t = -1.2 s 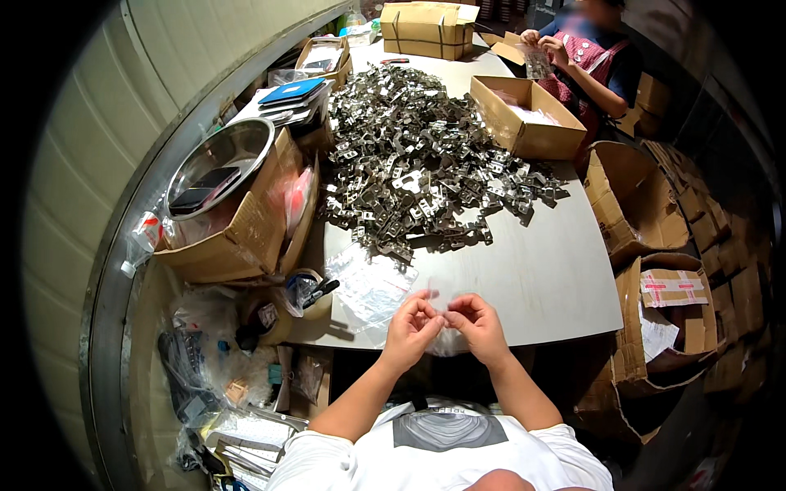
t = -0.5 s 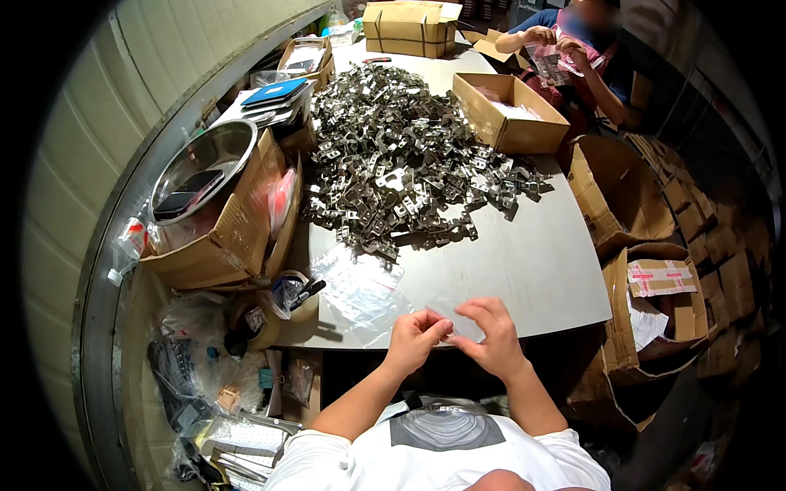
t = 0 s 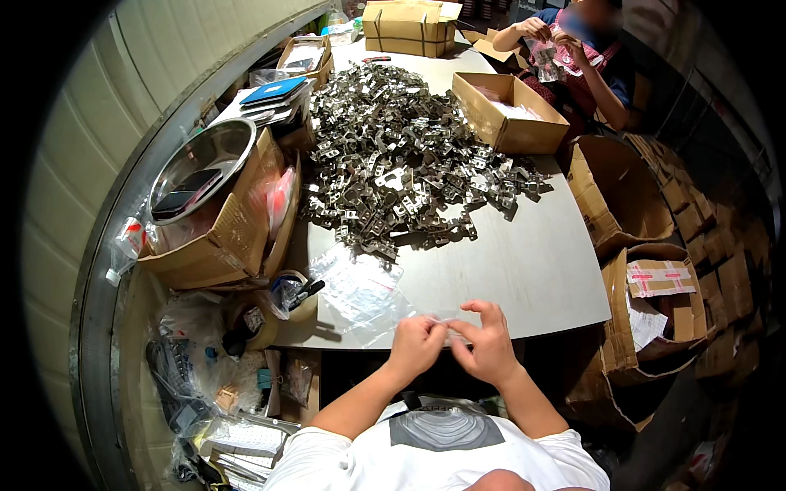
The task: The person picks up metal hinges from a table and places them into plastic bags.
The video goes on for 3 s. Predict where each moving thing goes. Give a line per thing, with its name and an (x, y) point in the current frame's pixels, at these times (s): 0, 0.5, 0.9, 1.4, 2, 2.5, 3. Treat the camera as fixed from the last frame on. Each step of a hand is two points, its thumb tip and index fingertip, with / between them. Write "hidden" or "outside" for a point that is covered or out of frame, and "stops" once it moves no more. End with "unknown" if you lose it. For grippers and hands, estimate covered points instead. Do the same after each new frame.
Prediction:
clear plastic zip bag: (447, 331) (434, 346) (384, 302) (429, 297) (454, 307) (456, 305) (443, 300)
metal hinge: hidden hidden (489, 251) (525, 275) (506, 346) (463, 306) (444, 296)
small bunch of metal hinges: (445, 233) (440, 232) (457, 257) (477, 282) stops
left hand: (443, 325)/(440, 331) (403, 337)/(425, 337) (367, 293)/(367, 270) (403, 307)/(407, 284) (442, 336)/(451, 313) (467, 346)/(473, 319) (453, 341)/(471, 313)
right hand: (462, 333)/(461, 331) (438, 248)/(462, 219) (487, 270)/(479, 251) (508, 307)/(519, 287) (512, 342)/(523, 341) (472, 337)/(478, 338) (455, 341)/(459, 336)

